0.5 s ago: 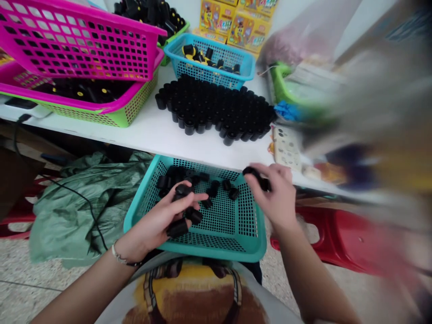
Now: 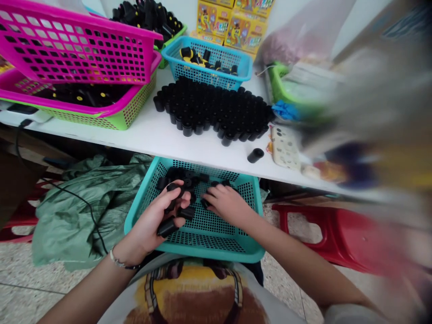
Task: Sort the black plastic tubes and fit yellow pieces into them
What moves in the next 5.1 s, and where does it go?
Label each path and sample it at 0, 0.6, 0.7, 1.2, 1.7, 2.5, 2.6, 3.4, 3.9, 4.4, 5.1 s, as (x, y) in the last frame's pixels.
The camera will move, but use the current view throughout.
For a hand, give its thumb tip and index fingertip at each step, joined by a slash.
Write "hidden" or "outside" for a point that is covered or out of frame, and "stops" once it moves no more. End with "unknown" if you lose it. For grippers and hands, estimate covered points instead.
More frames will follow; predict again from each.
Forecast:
bunch of black plastic tubes: (175, 211) (178, 214) (178, 215) (183, 217) (190, 205) (174, 209) (167, 210) (163, 214) (187, 221) (182, 214) (183, 209)
black plastic tube: hidden (209, 206) (213, 210) (215, 226) (201, 228) (221, 190) (231, 161) (239, 142) stops
left hand: (183, 190)/(183, 184) (185, 189)/(192, 186) (183, 188)/(190, 185) (189, 192)/(196, 188) (186, 209)/(195, 187) (188, 207)/(186, 176) (179, 197)/(176, 173) (163, 185)/(165, 181) (202, 216)/(207, 199) (192, 200)/(194, 205) (193, 202)/(192, 203)
right hand: (211, 203)/(205, 195) (211, 215)/(205, 200) (217, 217)/(210, 200) (219, 232)/(212, 208) (209, 233)/(202, 211) (220, 195)/(220, 178) (229, 170)/(230, 159) (200, 212)/(196, 192) (209, 224)/(204, 201) (226, 197)/(227, 192) (209, 222)/(211, 212)

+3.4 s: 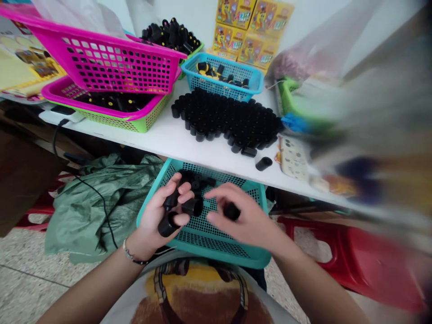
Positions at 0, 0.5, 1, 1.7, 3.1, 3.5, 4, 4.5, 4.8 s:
bunch of black plastic tubes: (177, 210) (196, 219) (193, 212) (193, 208) (185, 208) (191, 207) (197, 208) (193, 209) (191, 210)
black plastic tube: hidden hidden hidden (222, 215) (216, 141) stops
black plastic tube: hidden hidden hidden hidden hidden (225, 202) (219, 216) (221, 211) (274, 171)
left hand: (179, 184)/(180, 180) (211, 216)/(216, 201) (203, 200)/(203, 205) (204, 201)/(202, 203) (193, 204)/(195, 191) (202, 211)/(192, 203) (205, 212)/(197, 218) (199, 226)/(203, 201) (197, 218)/(192, 197)
right hand: (211, 211)/(207, 192) (217, 224)/(214, 202) (232, 202)/(233, 197) (218, 222)/(219, 213) (228, 184)/(229, 177) (218, 212)/(218, 202) (205, 226)/(213, 227) (214, 218)/(218, 208) (264, 172)/(275, 165)

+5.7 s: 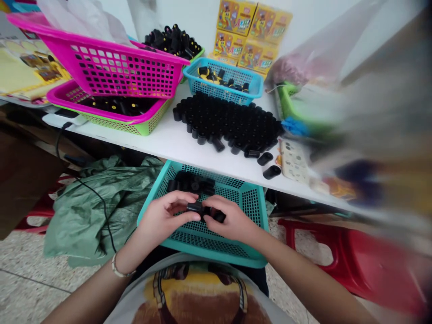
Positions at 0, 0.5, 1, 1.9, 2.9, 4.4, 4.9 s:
black plastic tube: (195, 208) (199, 207) (216, 218) (187, 142) stops
black plastic tube: hidden hidden hidden (229, 203) (219, 204) (241, 155) (241, 155)
left hand: (198, 215)/(193, 203) (201, 213)/(203, 198) (218, 231)/(225, 208) (199, 198)/(203, 199) (214, 205)/(217, 184) (156, 74)/(150, 73) (134, 29)/(133, 43)
right hand: (206, 219)/(200, 208) (219, 221)/(209, 206) (219, 214)/(214, 201) (223, 206)/(220, 195) (222, 211)/(216, 195) (204, 200)/(203, 180) (217, 226)/(209, 216)

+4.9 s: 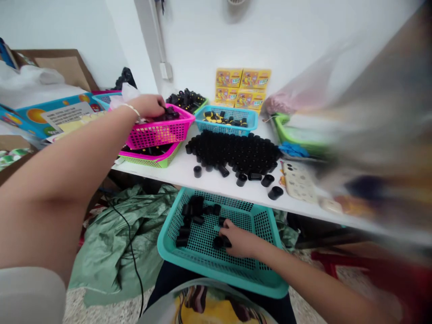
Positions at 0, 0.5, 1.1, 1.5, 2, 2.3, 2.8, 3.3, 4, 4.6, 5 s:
bunch of black plastic tubes: (167, 113) (198, 185) (209, 222) (213, 225) (218, 233) (217, 234) (203, 223) (207, 226) (215, 237) (196, 217) (197, 220)
black plastic tube: hidden (245, 215) (245, 215) (243, 218) (247, 225) (246, 227) (253, 187) (244, 179) stops
black plastic tube: hidden (265, 215) (264, 219) (258, 221) (261, 231) (259, 234) (247, 222) (236, 212) (229, 220) (252, 184) (250, 183)
black plastic tube: hidden (221, 236) (221, 236) (221, 236) (221, 236) (221, 236) (221, 236) (221, 236) (221, 236) (221, 236) (218, 245)
left hand: (163, 107)/(162, 113) (203, 172)/(198, 166) (211, 205)/(220, 205) (219, 214)/(221, 209) (226, 224)/(225, 220) (224, 225)/(222, 223) (208, 214)/(205, 208) (214, 216)/(212, 212) (222, 222)/(223, 213) (201, 206)/(200, 197) (204, 210)/(203, 198)
right hand: (230, 251)/(221, 241) (250, 217)/(246, 209) (252, 223)/(253, 219) (241, 232)/(243, 215) (240, 247)/(235, 223) (239, 245)/(233, 223) (248, 186)/(251, 181) (237, 226)/(241, 220) (224, 236)/(216, 219) (251, 189)/(255, 179) (219, 260)/(209, 246)

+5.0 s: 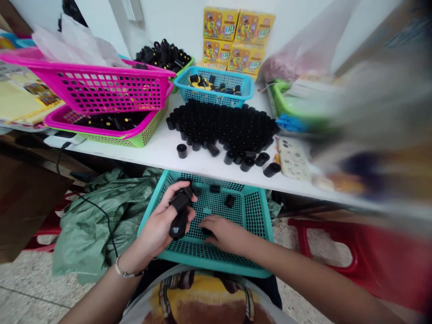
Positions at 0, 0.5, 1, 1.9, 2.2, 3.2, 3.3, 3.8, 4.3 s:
bunch of black plastic tubes: (180, 211) (188, 224) (193, 224) (192, 225) (196, 232) (179, 215) (177, 214) (186, 217) (182, 215)
black plastic tube: (207, 231) (218, 210) (233, 207) (224, 219) (217, 222) (222, 165) stops
black plastic tube: (229, 201) hidden hidden hidden hidden (224, 199) (226, 203) (210, 211) (204, 213)
left hand: (189, 198)/(188, 183) (198, 208)/(192, 199) (201, 205)/(196, 198) (199, 208)/(193, 202) (204, 217)/(204, 211) unknown
right hand: (208, 243)/(197, 231) (206, 227)/(205, 198) (214, 215)/(222, 197) (209, 234)/(216, 212) (204, 240)/(202, 216) (222, 204)/(226, 200) (225, 209)/(225, 203) (214, 222)/(209, 194) (210, 223)/(202, 202)

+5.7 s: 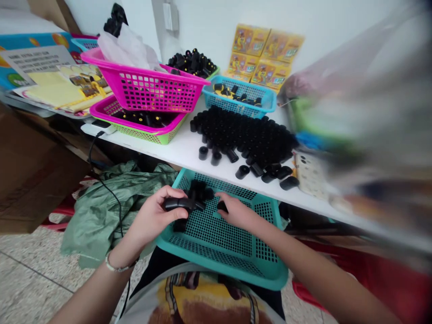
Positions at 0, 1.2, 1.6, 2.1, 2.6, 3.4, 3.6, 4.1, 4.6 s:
bunch of black plastic tubes: (179, 204) (186, 219) (158, 194) (165, 193) (184, 206) hidden hidden hidden hidden
black plastic tube: (222, 207) (210, 222) (213, 175) (219, 164) stops
black plastic tube: hidden hidden hidden (196, 197) (207, 201) (211, 196) (178, 150) (186, 147) (186, 147)
left hand: (189, 210)/(181, 199) (205, 232)/(191, 218) (171, 197)/(162, 185) (172, 199)/(170, 186) (188, 213)/(186, 199) (205, 199)/(209, 184) (186, 157)/(186, 135) (236, 152)/(234, 154) (243, 156)/(239, 150)
right hand: (220, 211)/(215, 198) (210, 232)/(209, 214) (211, 183)/(212, 178) (199, 203)/(195, 192) (210, 201)/(207, 190) (218, 206)/(217, 193) (258, 169)/(252, 163) (251, 174)/(254, 165) (255, 172)/(257, 166)

